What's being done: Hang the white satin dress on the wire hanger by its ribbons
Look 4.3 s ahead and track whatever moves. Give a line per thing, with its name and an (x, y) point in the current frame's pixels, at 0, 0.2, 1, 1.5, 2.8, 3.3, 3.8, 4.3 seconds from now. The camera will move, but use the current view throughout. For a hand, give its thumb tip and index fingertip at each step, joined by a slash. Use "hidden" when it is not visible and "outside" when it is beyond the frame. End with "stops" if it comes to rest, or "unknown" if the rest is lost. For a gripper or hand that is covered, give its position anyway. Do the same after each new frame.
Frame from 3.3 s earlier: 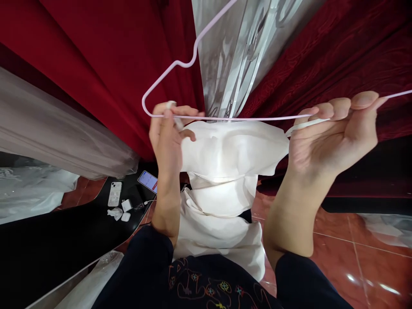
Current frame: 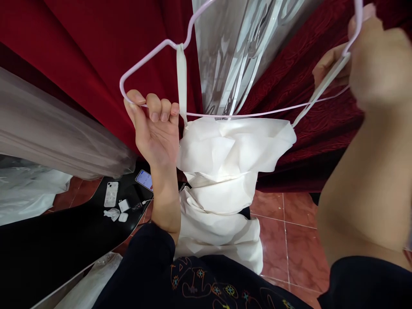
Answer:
pale pink wire hanger: (241, 116) (241, 115) (260, 120) (255, 118) (245, 120) (254, 119) (251, 119) (269, 118)
left hand: (128, 101)/(140, 107) (134, 102)/(144, 108) (168, 105)/(172, 89) (175, 95)/(185, 95) (158, 107)/(180, 123) (157, 105)/(179, 121) (156, 107)/(180, 122) (162, 103)/(181, 118)
right hand: (386, 6)/(337, 58) (394, 31)/(348, 72) (391, 103)/(347, 122) (384, 101)/(342, 118) (318, 102)/(323, 98) unknown

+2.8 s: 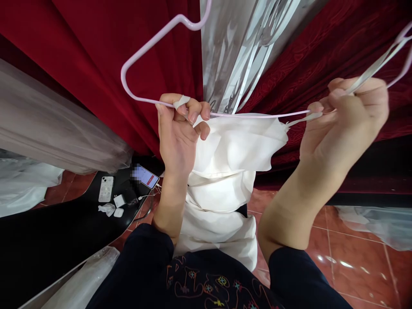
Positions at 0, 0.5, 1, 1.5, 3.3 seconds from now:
pale pink wire hanger: (257, 116) (268, 114) (264, 114) (281, 114) (256, 118)
white satin dress: (220, 182) (225, 185) (223, 183) (230, 186) (219, 184)
left hand: (158, 97)/(183, 117) (157, 95)/(182, 114) (155, 97)/(182, 115) (162, 93)/(184, 111) (110, 44)/(111, 6)

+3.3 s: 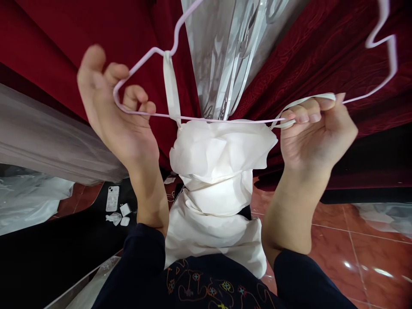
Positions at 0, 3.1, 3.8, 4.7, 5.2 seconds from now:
pale pink wire hanger: (245, 122) (257, 124) (256, 121) (238, 114) (245, 113)
left hand: (104, 78)/(101, 55) (118, 97)/(148, 125) (180, 118)/(191, 117) (117, 99)/(145, 110) (138, 106)/(158, 117)
right hand: (358, 89)/(329, 109) outside (377, 97)/(324, 121) (357, 92)/(332, 102) (318, 112)/(311, 120)

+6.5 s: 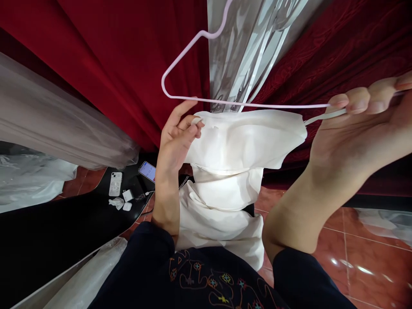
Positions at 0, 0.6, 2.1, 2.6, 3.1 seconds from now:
pale pink wire hanger: (283, 106) (293, 108) (276, 105) (277, 107) (263, 104)
white satin dress: (225, 179) (230, 182) (235, 185) (234, 185) (231, 185)
left hand: (198, 123)/(195, 102) (130, 80)/(122, 69) (136, 65)/(139, 85) (138, 68)/(139, 87) (142, 76)/(148, 89)

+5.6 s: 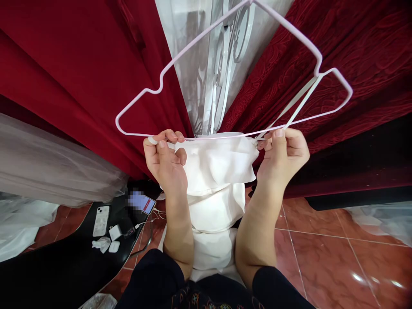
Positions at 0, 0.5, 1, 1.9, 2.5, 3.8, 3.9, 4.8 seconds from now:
pale pink wire hanger: (229, 136) (237, 138) (234, 138) (246, 139) (229, 140) (221, 128) (221, 127) (225, 131)
left hand: (163, 137)/(165, 140) (163, 136)/(164, 139) (161, 138)/(163, 141) (139, 148)/(135, 137) (155, 108)/(156, 105) (144, 112)/(155, 124) (142, 113)/(155, 124) (144, 118)/(157, 129)
right hand: (277, 131)/(271, 136) (299, 146)/(294, 147) (359, 140)/(358, 122) (314, 122)/(304, 132) (299, 125)/(287, 133) (333, 115)/(340, 96) (336, 108)/(342, 89) (302, 115)/(339, 95)

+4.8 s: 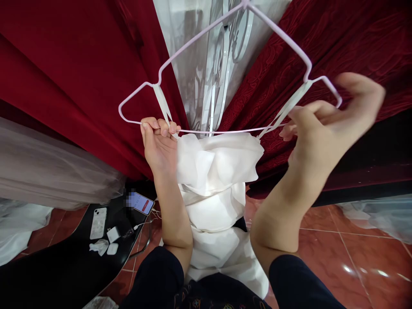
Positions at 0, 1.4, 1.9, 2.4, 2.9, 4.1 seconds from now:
pale pink wire hanger: (225, 132) (235, 134) (229, 133) (211, 133) (217, 133) (232, 132)
white satin dress: (216, 202) (205, 203) (207, 203) (213, 201) stops
left hand: (144, 119)/(157, 130) (79, 119)/(84, 102) (147, 126)/(161, 118) (148, 123)/(168, 137) (152, 122)/(169, 137) (134, 105)/(127, 91)
right hand: (300, 116)/(335, 97) (293, 122)/(260, 142) (288, 121)/(255, 137) (309, 119)/(298, 110) (373, 113)/(369, 94) (311, 108)/(288, 123)

